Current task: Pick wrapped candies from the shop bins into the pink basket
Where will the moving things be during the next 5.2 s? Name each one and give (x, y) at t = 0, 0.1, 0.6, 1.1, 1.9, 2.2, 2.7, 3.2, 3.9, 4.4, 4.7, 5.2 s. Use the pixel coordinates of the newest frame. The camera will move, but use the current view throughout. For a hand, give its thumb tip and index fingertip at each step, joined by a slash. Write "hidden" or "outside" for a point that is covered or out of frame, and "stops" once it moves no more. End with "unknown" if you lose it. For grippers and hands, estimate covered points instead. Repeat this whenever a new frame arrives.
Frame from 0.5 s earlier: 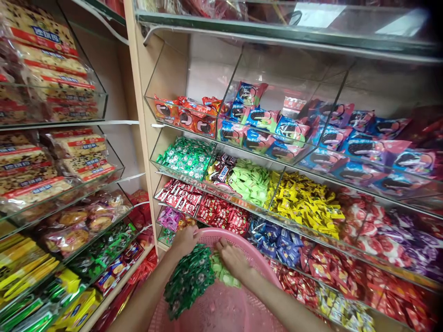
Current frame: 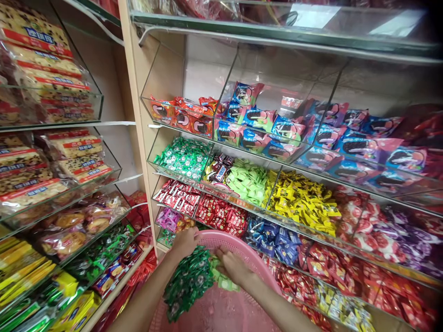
pink plastic basket: (217, 290) (217, 291) (220, 282) (224, 276) stops
right hand: (220, 267)/(215, 257) (219, 269)/(214, 258) (221, 243)/(220, 239) (260, 183)/(248, 181) (253, 189)/(248, 183) (257, 184)/(254, 179) (256, 194)/(256, 188) (248, 198)/(254, 190) (255, 201)/(252, 188) (256, 189)/(255, 184) (253, 194)/(252, 187) (256, 194)/(256, 192)

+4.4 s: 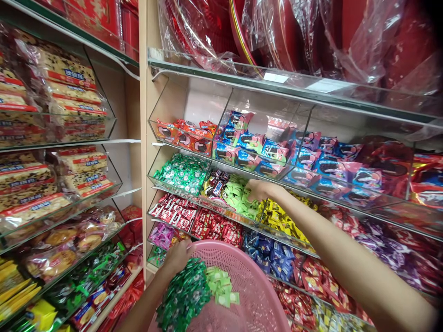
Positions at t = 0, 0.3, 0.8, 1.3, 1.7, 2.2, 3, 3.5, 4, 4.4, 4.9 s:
pink plastic basket: (221, 294) (221, 295) (221, 295) (220, 306) (220, 311) (218, 311) (218, 316) (219, 311) (221, 298) (218, 293) (218, 292)
handful of light green wrapped candies: hidden hidden hidden (252, 193) (226, 249) hidden hidden hidden hidden hidden hidden
right hand: (251, 204)/(250, 199) (249, 208)/(247, 202) (251, 208)/(251, 207) (250, 198)/(253, 197) (229, 261)/(229, 258) (231, 269)/(224, 271) (230, 282)/(227, 281) (227, 268)/(225, 267) (235, 199)/(239, 197) (229, 202)/(234, 199) (234, 205)/(235, 200)

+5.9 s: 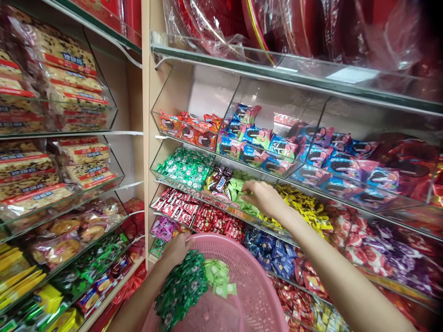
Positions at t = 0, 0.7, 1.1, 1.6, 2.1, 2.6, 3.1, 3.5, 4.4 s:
pink plastic basket: (216, 290) (215, 299) (215, 300) (221, 290) (218, 286) (219, 283) stops
right hand: (243, 198)/(242, 195) (221, 257)/(215, 256) (222, 267)/(219, 264) (235, 207)/(236, 210) (251, 196)/(249, 195) (249, 200)/(247, 201) (238, 192)/(236, 187) (238, 191)/(238, 187) (231, 197)/(245, 192)

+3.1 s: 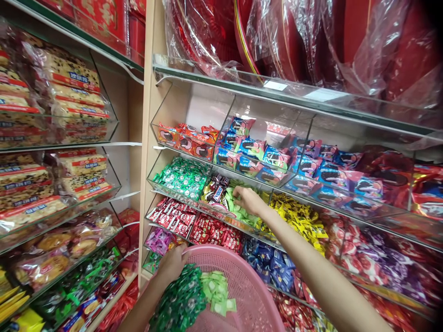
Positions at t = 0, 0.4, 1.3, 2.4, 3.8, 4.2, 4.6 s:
pink plastic basket: (216, 297) (216, 297) (217, 298) (217, 301) (214, 321) stops
right hand: (235, 202)/(234, 197) (236, 201)/(236, 196) (229, 207)/(242, 201) (249, 215)/(242, 197) (217, 269)/(211, 268) (217, 274)/(209, 273) (218, 285)/(212, 278)

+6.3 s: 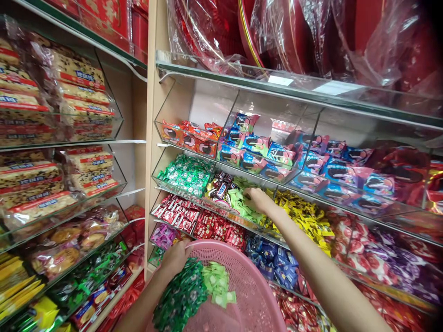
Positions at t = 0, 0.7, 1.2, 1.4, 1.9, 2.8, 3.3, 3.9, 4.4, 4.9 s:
pink plastic basket: (217, 294) (217, 294) (215, 294) (214, 294) (216, 296) (215, 294) (216, 283) (213, 282) (215, 285) (218, 295)
right hand: (248, 202)/(245, 199) (248, 199)/(244, 195) (236, 193)/(235, 191) (237, 194)/(235, 191) (246, 194)/(243, 192) (240, 191)/(238, 193) (255, 207)/(253, 206) (250, 214)/(249, 206) (254, 208)/(249, 203) (250, 205)/(249, 202)

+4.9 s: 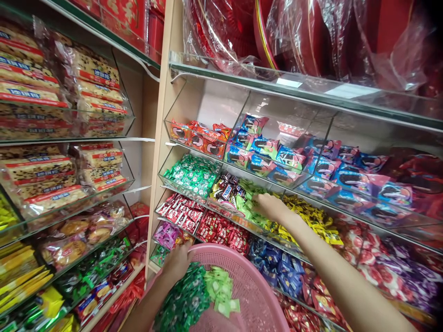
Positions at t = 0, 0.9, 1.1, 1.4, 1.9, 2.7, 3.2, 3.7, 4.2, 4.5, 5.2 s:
pink plastic basket: (219, 297) (219, 301) (218, 301) (218, 299) (218, 300) (217, 317) (216, 318) (216, 319) (216, 322) (217, 316) (220, 303)
handful of light green wrapped candies: hidden hidden hidden hidden (249, 202) (230, 257) hidden hidden hidden hidden hidden
right hand: (255, 208)/(254, 204) (263, 214)/(256, 201) (261, 200)/(254, 194) (250, 199)/(252, 200) (252, 210)/(250, 204) (232, 264)/(229, 261) (242, 286)/(236, 279) (238, 300)/(232, 280) (242, 308)/(239, 300) (242, 304)/(234, 301) (242, 191)/(252, 196)

